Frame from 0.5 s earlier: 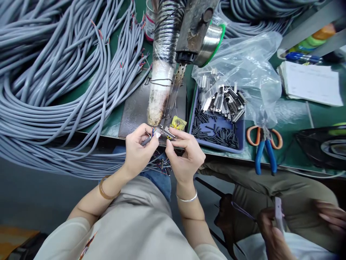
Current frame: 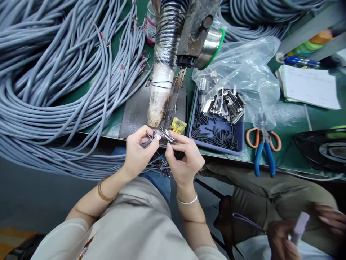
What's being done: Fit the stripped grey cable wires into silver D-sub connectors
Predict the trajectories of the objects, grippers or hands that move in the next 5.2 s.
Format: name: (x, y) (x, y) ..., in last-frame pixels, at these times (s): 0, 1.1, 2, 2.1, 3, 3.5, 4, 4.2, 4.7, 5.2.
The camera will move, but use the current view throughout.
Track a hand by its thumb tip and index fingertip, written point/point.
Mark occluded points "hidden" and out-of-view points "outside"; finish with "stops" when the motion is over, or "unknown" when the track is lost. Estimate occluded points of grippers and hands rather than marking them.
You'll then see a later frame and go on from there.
silver D-sub connector: (168, 136) (167, 137) (158, 144) (158, 144) (162, 148) (160, 148) (161, 149) (161, 148) (163, 148) (165, 145)
grey cable with stripped wires: (147, 143) (148, 143) (143, 149) (143, 149) (148, 154) (147, 153) (146, 154) (146, 153) (143, 152) (145, 150)
thin silver solder wire: (176, 110) (176, 110) (176, 110) (176, 110) (176, 110) (181, 126) (180, 127) (180, 127) (180, 125) (177, 115)
left hand: (160, 137)/(156, 142) (162, 140)/(156, 145) (158, 149)/(158, 148) (157, 149)/(158, 149) (155, 158)/(159, 158) (157, 155)/(159, 154) (158, 157)/(157, 155) (160, 154)/(157, 153) (160, 151)/(152, 150) (162, 152)/(153, 151)
right hand: (168, 144)/(168, 149) (167, 145)/(167, 148) (162, 153)/(157, 140) (162, 154)/(157, 141) (165, 154)/(161, 145) (165, 154)/(161, 152) (164, 154)/(160, 146) (165, 153)/(161, 148) (180, 155)/(180, 154) (168, 151)/(169, 153)

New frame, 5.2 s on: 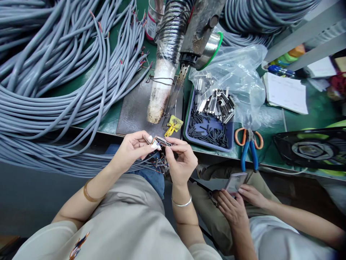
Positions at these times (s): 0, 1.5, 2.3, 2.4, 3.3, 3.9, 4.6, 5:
silver D-sub connector: (163, 142) (167, 132) (165, 131) (164, 130) (164, 135) (160, 143) (163, 142) (160, 141)
grey cable with stripped wires: (144, 146) (146, 138) (146, 139) (145, 139) (146, 143) (145, 149) stops
left hand: (161, 147)/(152, 147) (162, 136)/(154, 137) (159, 135)/(154, 138) (159, 135)/(153, 138) (159, 143)/(158, 136) (158, 156)/(157, 151) (161, 152)/(156, 149) (160, 151)/(155, 147)
right hand: (166, 147)/(167, 150) (167, 140)/(167, 144) (166, 138)/(166, 141) (165, 137)/(166, 140) (167, 141)/(167, 145) (164, 146)/(159, 141) (162, 145)/(162, 145) (160, 146)/(158, 148)

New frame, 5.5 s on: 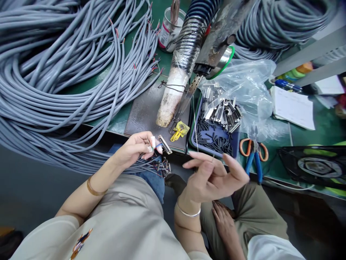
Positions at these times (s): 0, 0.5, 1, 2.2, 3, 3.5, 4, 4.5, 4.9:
silver D-sub connector: (165, 145) (163, 142) (169, 141) (171, 135) (171, 135) (171, 140) (172, 150) (169, 154) (171, 158)
grey cable with stripped wires: (147, 149) (146, 148) (151, 147) (154, 141) (153, 141) (153, 146) (151, 156) (149, 160) (152, 164)
thin silver solder wire: (195, 126) (181, 123) (188, 119) (186, 114) (187, 113) (188, 118) (189, 120) (190, 122) (197, 124)
left hand: (155, 151)/(151, 147) (154, 148)/(150, 147) (169, 143)/(158, 144) (166, 135)/(161, 138) (167, 137)/(163, 139) (166, 146)/(162, 141) (160, 158)/(156, 156) (163, 165)/(162, 161) (163, 166)/(162, 163)
right hand: (204, 162)/(221, 157) (166, 152)/(168, 155) (171, 151)/(172, 155) (172, 143)/(173, 149) (172, 143)/(172, 148) (177, 146)/(177, 151) unknown

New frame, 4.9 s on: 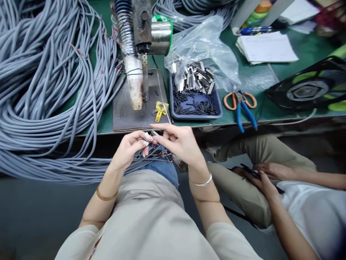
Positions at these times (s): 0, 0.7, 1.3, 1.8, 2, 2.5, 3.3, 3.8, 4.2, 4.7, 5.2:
silver D-sub connector: (155, 134) (154, 142) (160, 149) (157, 128) (152, 127) (150, 125) (152, 123) (151, 120) (150, 116) stops
grey cable with stripped wires: (141, 145) (143, 147) (144, 154) (141, 137) (137, 137) (135, 135) (137, 135) (136, 131) (137, 127) stops
thin silver solder wire: (162, 97) (177, 100) (180, 103) (186, 106) (161, 105) (157, 105) (157, 103) (156, 97) (155, 91) stops
left hand: (151, 143)/(150, 142) (156, 150)/(149, 145) (157, 154)/(151, 150) (152, 132)/(147, 133) (145, 132)/(143, 133) (143, 132)/(142, 134) (144, 134)/(145, 128) (148, 124)/(144, 127) (145, 121)/(143, 123) (144, 118)/(141, 121) (145, 121)/(145, 124)
right hand: (153, 136)/(150, 132) (155, 145)/(154, 143) (157, 151)/(153, 149) (213, 130)/(204, 118) (176, 129)/(176, 126) (156, 133)/(155, 134) (158, 130)/(159, 131) (156, 130)/(155, 130) (156, 124)/(155, 125) (153, 122)/(153, 123) (155, 121)/(154, 122)

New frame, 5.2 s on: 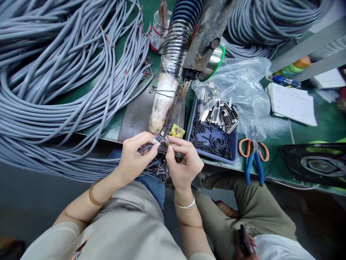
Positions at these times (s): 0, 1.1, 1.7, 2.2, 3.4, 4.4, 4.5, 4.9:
silver D-sub connector: (165, 139) (164, 137) (164, 139) (170, 156) (161, 156) (159, 149) (160, 148) (162, 140)
grey cable with stripped wires: (145, 148) (144, 146) (145, 148) (144, 161) (143, 168) (142, 157) (141, 156) (144, 149)
thin silver solder wire: (179, 116) (178, 116) (178, 116) (174, 134) (182, 124) (181, 126) (181, 124) (178, 117)
left hand: (158, 145)/(157, 148) (156, 143)/(156, 147) (156, 145)/(156, 148) (159, 163)/(158, 154) (155, 169)/(156, 173) (162, 158)/(151, 156) (162, 158)/(152, 155) (157, 146)/(152, 148)
right hand: (168, 147)/(168, 150) (166, 144)/(165, 146) (166, 146)/(167, 150) (170, 155)/(172, 159) (162, 159)/(161, 149) (189, 161)/(192, 158) (171, 158)/(171, 157) (166, 152)/(165, 157)

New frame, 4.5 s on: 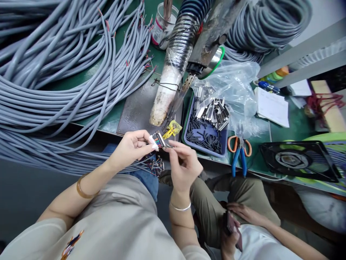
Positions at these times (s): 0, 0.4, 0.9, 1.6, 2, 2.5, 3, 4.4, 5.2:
silver D-sub connector: (160, 140) (162, 133) (165, 131) (163, 133) (162, 134) (163, 131) (165, 130) (164, 154) (161, 143)
grey cable with stripped wires: (142, 147) (145, 141) (146, 139) (146, 141) (144, 142) (146, 141) (147, 139) (144, 158) (144, 149)
thin silver solder wire: (182, 118) (179, 111) (180, 110) (179, 111) (179, 111) (180, 110) (181, 110) (182, 128) (190, 120)
left hand: (163, 150)/(152, 147) (157, 138)/(152, 140) (158, 136)/(155, 139) (157, 138)/(158, 137) (154, 137)/(156, 139) (155, 135)/(158, 137) (156, 134)/(159, 135) (160, 162)/(157, 163) (162, 147)/(153, 147)
right hand: (171, 150)/(171, 150) (166, 145)/(165, 149) (167, 139)/(167, 142) (167, 142)/(167, 144) (164, 144)/(164, 146) (166, 140)/(166, 142) (165, 138)/(166, 140) (160, 162)/(158, 166) (194, 142)/(195, 144)

